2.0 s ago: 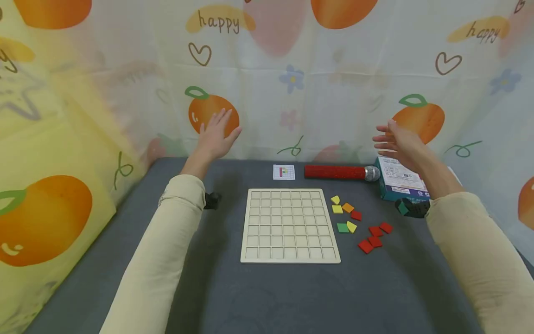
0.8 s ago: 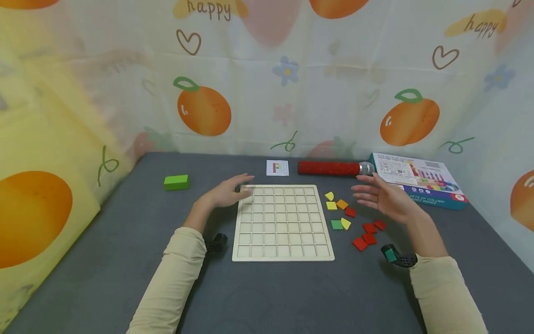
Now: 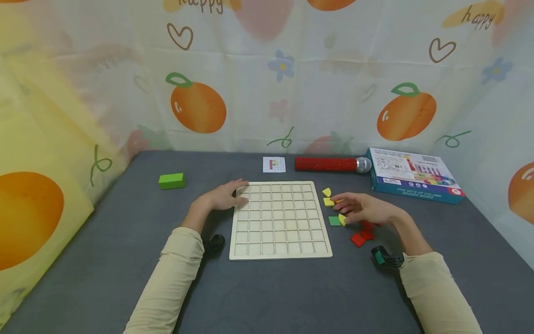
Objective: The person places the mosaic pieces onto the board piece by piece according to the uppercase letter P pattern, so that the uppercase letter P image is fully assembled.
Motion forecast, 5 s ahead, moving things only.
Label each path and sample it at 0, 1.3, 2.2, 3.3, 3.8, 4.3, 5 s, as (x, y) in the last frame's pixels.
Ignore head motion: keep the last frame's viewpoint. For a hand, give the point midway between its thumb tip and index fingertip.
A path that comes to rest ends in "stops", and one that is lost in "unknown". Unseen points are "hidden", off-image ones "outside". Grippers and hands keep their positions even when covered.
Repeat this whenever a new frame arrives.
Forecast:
yellow rounded mosaic tile: (342, 220) (344, 212) (339, 199) (306, 184) (296, 184) (292, 191) (292, 194)
right hand: (332, 209) (335, 213) (331, 199) (301, 184) (292, 183) (288, 188) (287, 190)

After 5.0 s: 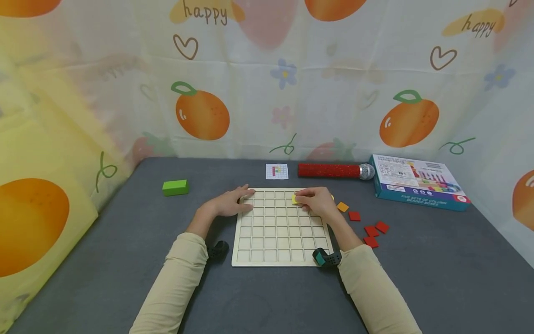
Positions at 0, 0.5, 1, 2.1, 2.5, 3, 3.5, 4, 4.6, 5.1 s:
orange square mosaic tile: (343, 207) (343, 207) (343, 207) (343, 207) (343, 207) (343, 207) (343, 207) (343, 206) (345, 201) (345, 183)
right hand: (290, 196) (290, 196) (290, 193) (296, 188) (319, 174) (335, 181) (333, 198) (333, 199) (336, 198) (338, 181)

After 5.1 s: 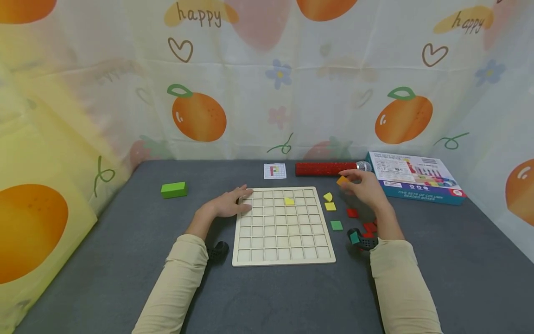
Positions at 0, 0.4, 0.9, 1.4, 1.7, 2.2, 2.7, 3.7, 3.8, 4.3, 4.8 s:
orange square mosaic tile: (342, 181) (331, 175) (322, 175) (306, 183) (301, 187) (292, 196) (287, 200) (280, 202) stops
right hand: (335, 179) (324, 175) (317, 174) (303, 182) (298, 186) (288, 194) (284, 197) (276, 196) (276, 196) (275, 196) (282, 189)

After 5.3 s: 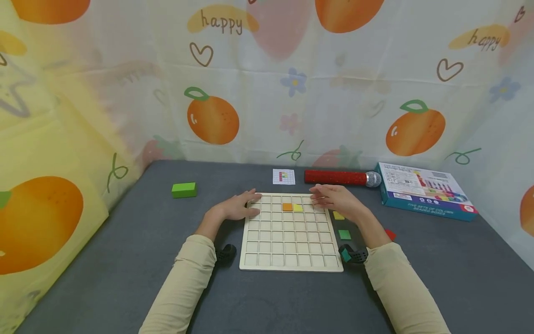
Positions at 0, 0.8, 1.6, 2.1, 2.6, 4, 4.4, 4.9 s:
yellow square mosaic tile: (339, 216) (339, 216) (339, 216) (338, 216) (339, 217) (334, 205) (327, 207) (319, 214)
right hand: (307, 189) (321, 195) (324, 202) (327, 211) (329, 214) (324, 204) (318, 208) (311, 208)

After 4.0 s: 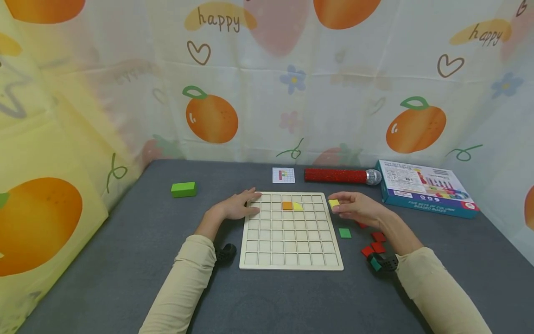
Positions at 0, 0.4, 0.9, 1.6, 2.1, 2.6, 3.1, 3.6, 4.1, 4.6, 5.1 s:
yellow square mosaic tile: (334, 203) (326, 205) (319, 212) (307, 213) (303, 212) (302, 213) stops
right hand: (324, 203) (317, 206) (311, 207) (302, 208) (300, 207) (298, 211) (297, 210) (295, 209) (295, 206) (299, 206) (305, 206)

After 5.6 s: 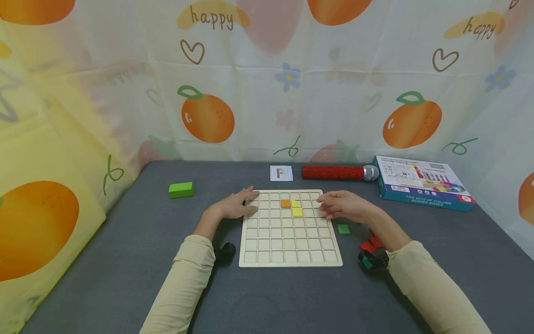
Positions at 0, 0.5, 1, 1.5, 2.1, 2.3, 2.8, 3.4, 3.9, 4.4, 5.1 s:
yellow rounded mosaic tile: (336, 199) (336, 199) (336, 199) (336, 199) (336, 199) (336, 200) (334, 199) (333, 197) (328, 200) (319, 207) (308, 215)
right hand: (314, 201) (322, 200) (331, 196) (335, 187) (329, 189) (327, 193) (324, 197) (325, 197) (322, 197) (313, 204) (302, 212)

